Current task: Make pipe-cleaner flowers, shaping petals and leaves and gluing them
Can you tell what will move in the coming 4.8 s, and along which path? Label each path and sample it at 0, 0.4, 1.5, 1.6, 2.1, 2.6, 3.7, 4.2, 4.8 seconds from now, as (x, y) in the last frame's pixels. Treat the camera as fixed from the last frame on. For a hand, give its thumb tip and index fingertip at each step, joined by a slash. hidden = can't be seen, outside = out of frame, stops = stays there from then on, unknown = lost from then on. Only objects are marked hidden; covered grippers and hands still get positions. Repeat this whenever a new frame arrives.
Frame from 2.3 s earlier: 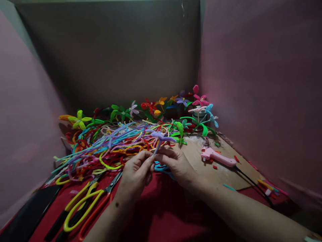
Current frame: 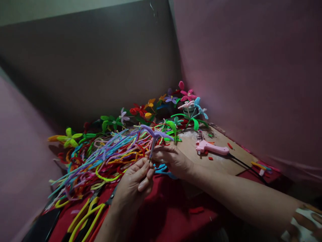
right hand: (155, 155)/(149, 153) (153, 154)/(150, 157) (152, 157)/(148, 156) (152, 156)/(148, 158) (152, 164)/(145, 163) (150, 158)/(148, 161) (150, 162)/(147, 161) (152, 163)/(145, 158) (149, 160)/(148, 160)

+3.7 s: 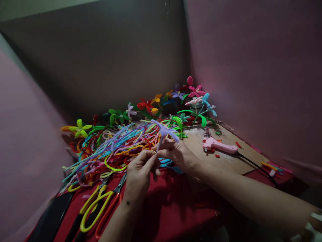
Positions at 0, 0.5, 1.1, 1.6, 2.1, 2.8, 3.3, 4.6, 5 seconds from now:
right hand: (157, 154)/(154, 154) (159, 155)/(152, 150) (157, 152)/(155, 152) (159, 153)/(151, 151) (158, 147)/(151, 147) (157, 152)/(153, 154) (160, 155)/(154, 153) (157, 154)/(156, 155) (159, 154)/(154, 151)

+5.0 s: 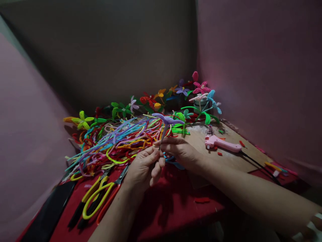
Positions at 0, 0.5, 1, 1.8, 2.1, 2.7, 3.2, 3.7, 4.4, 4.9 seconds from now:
purple pipe-cleaner flower: (167, 122) (169, 121) (169, 121) (173, 121) (173, 122) (170, 119) (168, 118) (168, 120) (165, 126) (162, 131)
left hand: (160, 150)/(162, 157) (159, 146)/(160, 148) (163, 151)/(162, 154) (165, 155)/(170, 160) (164, 150)/(162, 155) (161, 148)/(166, 156) (160, 149)/(160, 154) (161, 150)/(164, 158) (166, 157)/(166, 162) (165, 161)/(165, 161)
right hand: (162, 148)/(157, 145) (165, 143)/(164, 141) (165, 144)/(160, 144) (164, 149)/(161, 151) (162, 147)/(160, 147) (162, 147)/(160, 146) (163, 145)/(157, 145) (162, 148)/(158, 147) (161, 152)/(158, 150) (160, 154)/(162, 153)

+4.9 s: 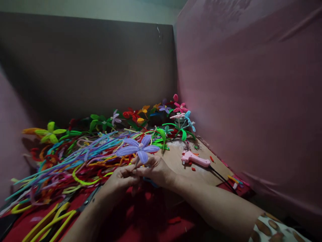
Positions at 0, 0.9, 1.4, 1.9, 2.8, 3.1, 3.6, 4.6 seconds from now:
purple pipe-cleaner flower: (139, 149) (136, 150) (138, 152) (149, 134) (131, 154) (133, 151) (150, 138) (148, 136)
left hand: (140, 180)/(140, 180) (139, 182)/(138, 181) (138, 178)/(138, 178) (127, 162)/(127, 160) (133, 165)/(130, 160) (133, 165)/(130, 160) (130, 163)/(130, 165) (139, 175)/(139, 180)
right hand: (134, 173)/(136, 172) (133, 174)/(134, 173) (135, 170)/(136, 171) (140, 164)/(136, 162) (132, 189)/(129, 182) (133, 184)/(130, 178) (142, 162)/(138, 164) (139, 165)/(132, 165)

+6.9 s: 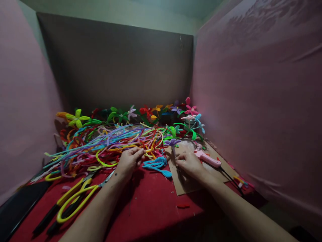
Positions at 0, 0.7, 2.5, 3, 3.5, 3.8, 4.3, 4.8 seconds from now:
roll of green floral tape: hidden (179, 159) (185, 165) stops
left hand: (146, 150)/(145, 155) (148, 150)/(145, 156) (147, 157)/(149, 161) (148, 158)/(150, 161) (148, 158)/(149, 162) (147, 158)/(149, 161) (157, 138)/(158, 137) (163, 129)/(163, 131)

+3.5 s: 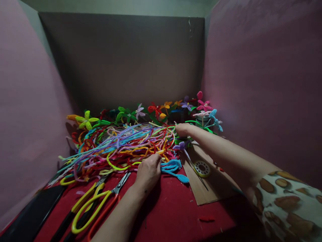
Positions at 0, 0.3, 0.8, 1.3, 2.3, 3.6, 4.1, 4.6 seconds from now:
green pipe cleaners: hidden hidden hidden (178, 124) hidden (161, 146) (161, 149) (164, 146)
left hand: (160, 160)/(162, 164) (160, 160)/(161, 163) (169, 138)/(169, 136) (174, 128)/(174, 130) (171, 132)/(173, 130) (148, 145)/(147, 145) (152, 148)/(153, 146) (153, 148)/(152, 146)
right hand: (180, 137)/(178, 133) (178, 130)/(177, 130) (176, 128)/(177, 128) (176, 122)/(182, 129) unknown

